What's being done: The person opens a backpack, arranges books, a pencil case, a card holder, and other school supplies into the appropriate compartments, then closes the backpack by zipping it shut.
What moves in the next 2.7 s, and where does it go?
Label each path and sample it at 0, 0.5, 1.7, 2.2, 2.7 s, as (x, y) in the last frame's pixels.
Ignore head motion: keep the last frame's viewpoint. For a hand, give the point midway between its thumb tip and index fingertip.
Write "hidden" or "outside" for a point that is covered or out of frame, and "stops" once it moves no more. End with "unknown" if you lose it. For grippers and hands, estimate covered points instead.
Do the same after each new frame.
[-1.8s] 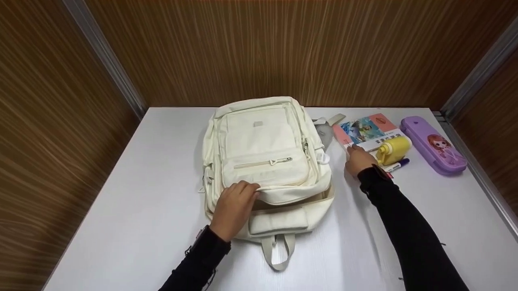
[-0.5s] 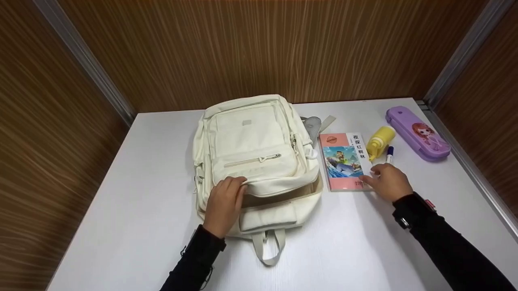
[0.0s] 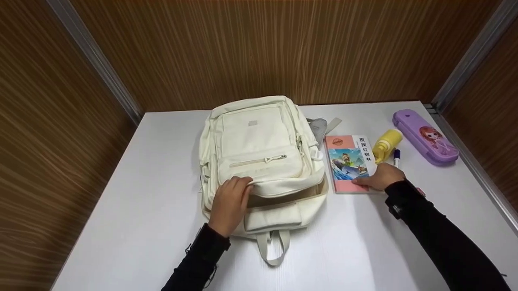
pink illustrated book: (351, 164) (352, 163) (363, 171) (349, 199) (295, 177)
left hand: (257, 181) (258, 182) (253, 159) (255, 148) (256, 151)
right hand: (367, 179) (366, 174) (390, 174) (377, 193) (320, 172)

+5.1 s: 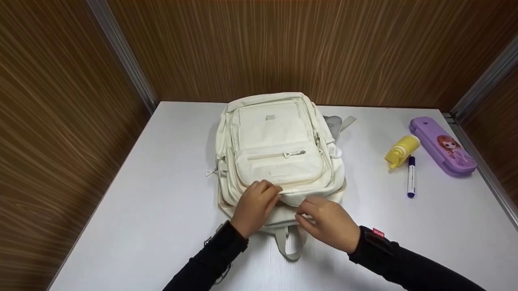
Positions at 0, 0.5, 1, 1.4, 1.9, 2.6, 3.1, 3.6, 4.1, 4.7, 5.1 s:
left hand: (285, 191) (250, 180) (230, 186) (239, 194) (262, 209) (244, 169) (242, 171) (248, 182) (258, 191) stops
right hand: (301, 214) (283, 210) (288, 212) (302, 209) (331, 197) (313, 206) (305, 216) (324, 206) (330, 194) (278, 218) (288, 214)

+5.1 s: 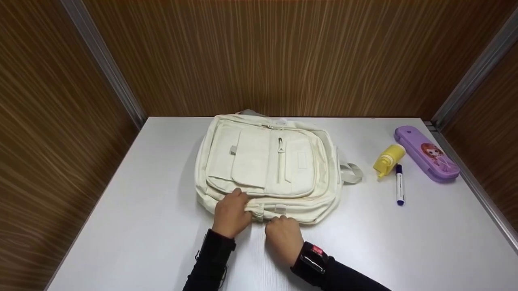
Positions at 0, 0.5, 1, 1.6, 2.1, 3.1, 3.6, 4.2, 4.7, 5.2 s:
cream backpack: (268, 168) (268, 169) (267, 168) (264, 166) (263, 167) (262, 169) (259, 171) stops
left hand: (250, 206) (248, 203) (247, 206) (235, 206) (301, 215) (297, 219) (286, 225) (258, 228) (227, 224) unknown
right hand: (281, 228) (292, 222) (319, 217) (330, 210) (325, 219) (330, 210) (337, 199) (348, 184) (346, 191) (338, 204)

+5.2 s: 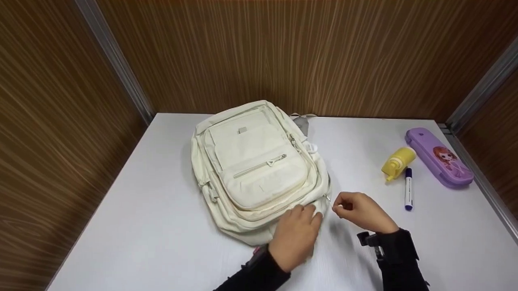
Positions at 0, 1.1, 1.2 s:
right hand: (340, 209) (354, 185) (354, 183)

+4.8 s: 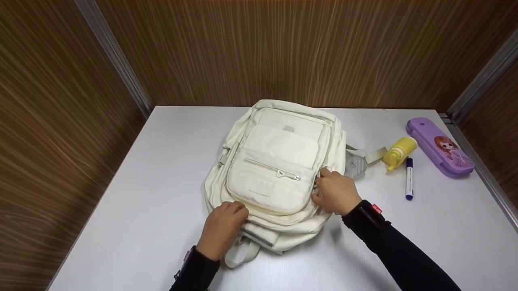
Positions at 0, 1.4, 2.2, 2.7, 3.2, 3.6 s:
cream backpack: (278, 175) (279, 175) (289, 177) (295, 175) (299, 175) (300, 176)
left hand: (248, 214) (243, 225) (273, 236) (287, 236) (299, 238) (263, 226)
right hand: (320, 190) (340, 197) (350, 214) (343, 221) (358, 209) (367, 193)

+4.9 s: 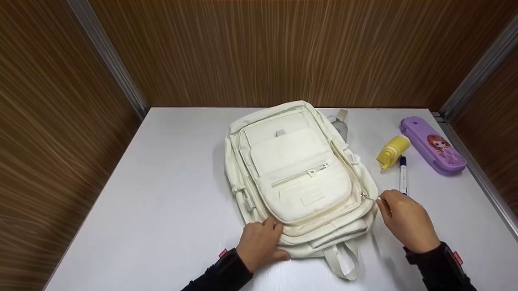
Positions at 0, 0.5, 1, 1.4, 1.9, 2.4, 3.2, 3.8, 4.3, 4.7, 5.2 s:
cream backpack: (297, 179) (297, 178) (289, 169) (288, 170) (288, 170) (286, 169) (280, 163) stops
left hand: (286, 243) (288, 239) (304, 225) (264, 193) (238, 181) (238, 182) (247, 191) (249, 197) stops
right hand: (383, 204) (351, 229) (317, 230) (322, 226) (326, 223) (340, 211) (335, 205) (331, 209) (337, 211) (329, 213) (344, 215)

